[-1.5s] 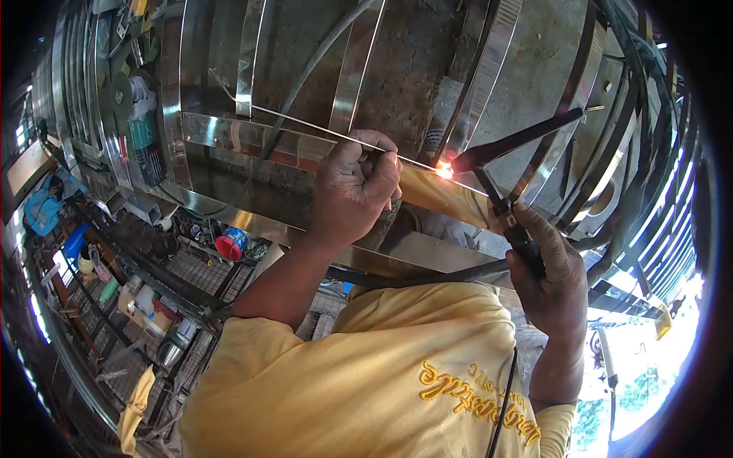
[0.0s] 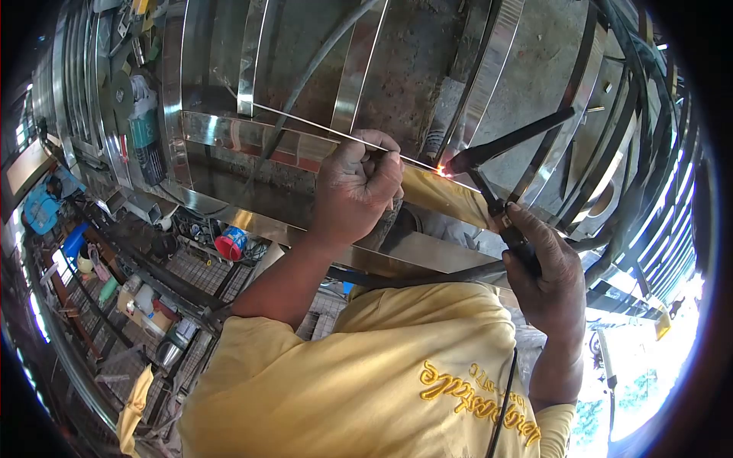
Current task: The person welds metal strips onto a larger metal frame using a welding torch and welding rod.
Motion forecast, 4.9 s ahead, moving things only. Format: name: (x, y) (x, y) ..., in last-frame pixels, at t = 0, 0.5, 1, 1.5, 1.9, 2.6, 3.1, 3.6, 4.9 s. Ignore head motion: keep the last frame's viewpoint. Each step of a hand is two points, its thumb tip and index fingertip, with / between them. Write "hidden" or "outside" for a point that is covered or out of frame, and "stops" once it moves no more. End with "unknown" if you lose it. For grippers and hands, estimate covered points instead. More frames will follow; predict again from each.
thin bent welding rod: (324, 127) (325, 128) (325, 126) (326, 127) (325, 127) (314, 136) (310, 140) stops
left hand: (395, 158)/(394, 149) (397, 156)/(394, 148) (397, 157)/(396, 149) (399, 158)/(398, 150) (396, 158)/(396, 150) (382, 150)/(381, 143) (380, 150)/(378, 147) stops

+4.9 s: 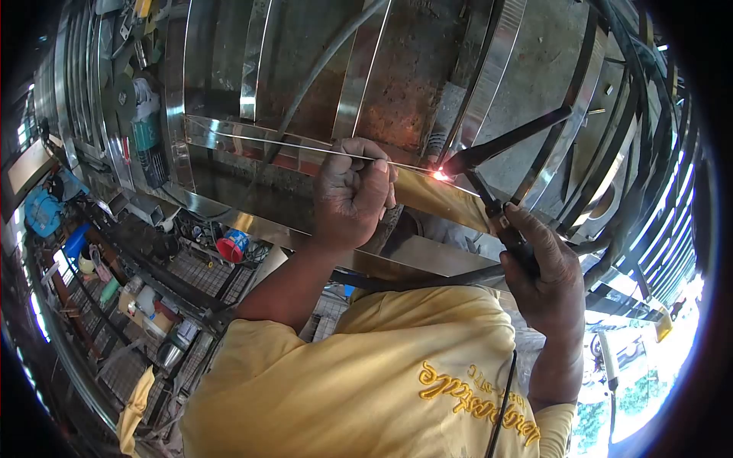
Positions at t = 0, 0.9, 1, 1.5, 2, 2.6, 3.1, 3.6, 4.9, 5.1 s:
black TIG welding torch: (489, 202) (585, 275) (585, 293) (612, 339) (628, 332) (606, 302) (627, 278) (649, 287) (623, 292) (617, 303)
thin bent welding rod: (314, 149) (318, 134) (321, 131) (400, 225) (468, 317) (579, 260) (595, 192) (593, 135) (583, 249) (582, 244)
left hand: (381, 161)/(378, 153) (364, 143)/(376, 150) (359, 140)/(367, 140) (431, 229)/(432, 221) (500, 305)/(497, 298) (587, 282)/(589, 276) (607, 224)/(606, 222) (600, 176)/(597, 166) (587, 259)/(590, 256) (586, 256)/(589, 253)
right hand: (507, 255)/(511, 210) (574, 319)/(608, 277) (578, 337)/(607, 294) (600, 373)/(621, 334) (619, 352)/(639, 339) (596, 324)/(618, 307) (618, 305)/(638, 289) (643, 305)/(662, 297) (612, 319)/(635, 294) (604, 328)/(627, 305)

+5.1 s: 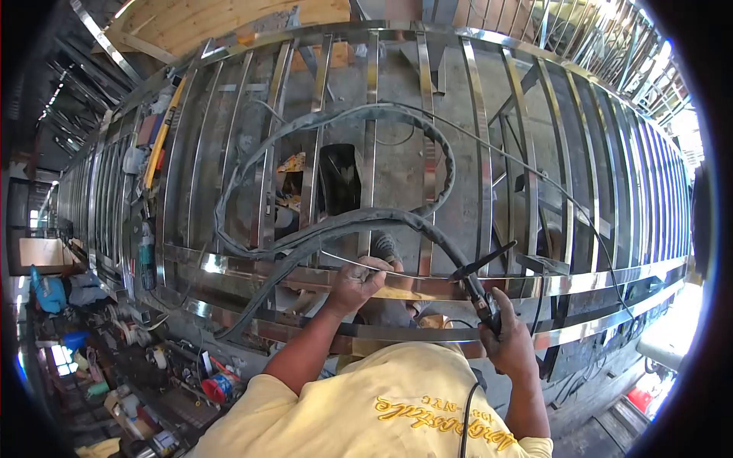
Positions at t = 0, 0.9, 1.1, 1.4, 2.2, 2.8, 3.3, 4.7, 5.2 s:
black TIG welding torch: (478, 298) (478, 283) (474, 281) (467, 277) (457, 275) (452, 270) (456, 270) (453, 269) (464, 275)
right hand: (484, 332)/(498, 291) (492, 314)/(498, 276) (490, 310)/(492, 272) (487, 304)/(483, 269) (477, 301)/(468, 266) (474, 292)/(460, 261) (476, 295)/(465, 260) (474, 293)/(461, 260) (483, 303)/(475, 268)

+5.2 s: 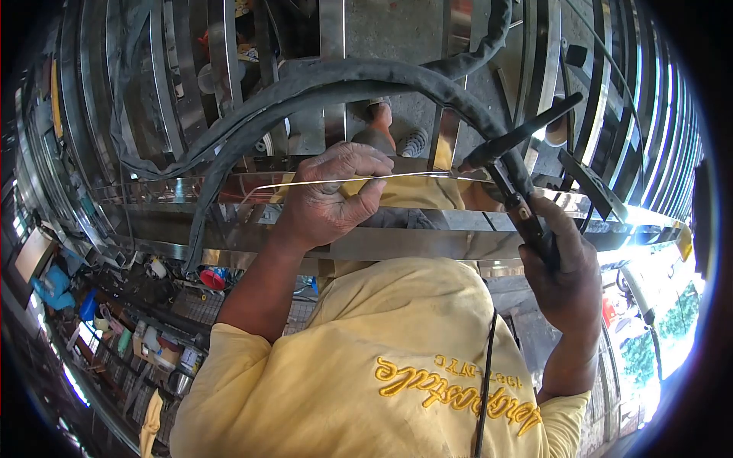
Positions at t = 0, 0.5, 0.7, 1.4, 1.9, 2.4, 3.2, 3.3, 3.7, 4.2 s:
black TIG welding torch: (512, 199) (497, 197) stops
right hand: (531, 253)/(536, 199) (523, 249)/(515, 195) (523, 248)/(515, 194) (525, 243)/(521, 187) (524, 247)/(515, 191) stops

